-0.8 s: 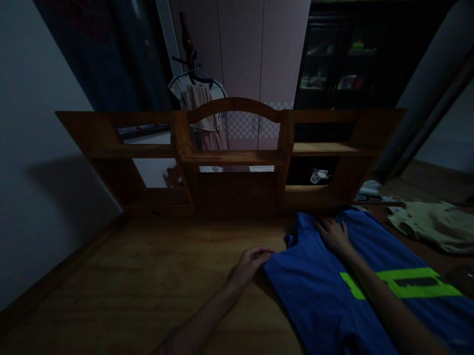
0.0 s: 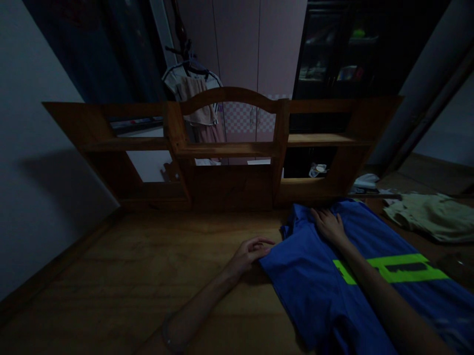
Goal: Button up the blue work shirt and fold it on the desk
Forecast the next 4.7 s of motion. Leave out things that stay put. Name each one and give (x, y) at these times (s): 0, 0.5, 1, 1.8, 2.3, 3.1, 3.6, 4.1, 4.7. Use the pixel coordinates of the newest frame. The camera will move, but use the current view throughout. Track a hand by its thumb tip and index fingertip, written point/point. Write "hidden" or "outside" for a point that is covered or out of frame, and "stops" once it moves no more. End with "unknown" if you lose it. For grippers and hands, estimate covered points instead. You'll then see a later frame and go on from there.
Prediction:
left hand: (271, 250)/(274, 243) (274, 259)/(275, 245) (268, 251)/(271, 243) (265, 264)/(277, 255) (271, 261)/(274, 249) (264, 263)/(271, 241) (264, 258)/(268, 240) (266, 248)/(268, 257) (267, 251)/(262, 256)

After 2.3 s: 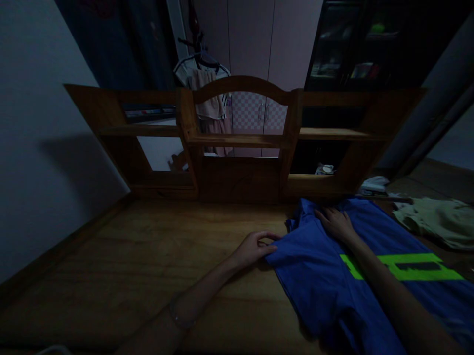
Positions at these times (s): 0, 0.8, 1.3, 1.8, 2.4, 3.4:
left hand: (278, 249)/(281, 238) (270, 251)/(278, 231) (271, 246)/(275, 229) (274, 235)/(274, 246) (274, 240)/(268, 245) (270, 236)/(268, 241)

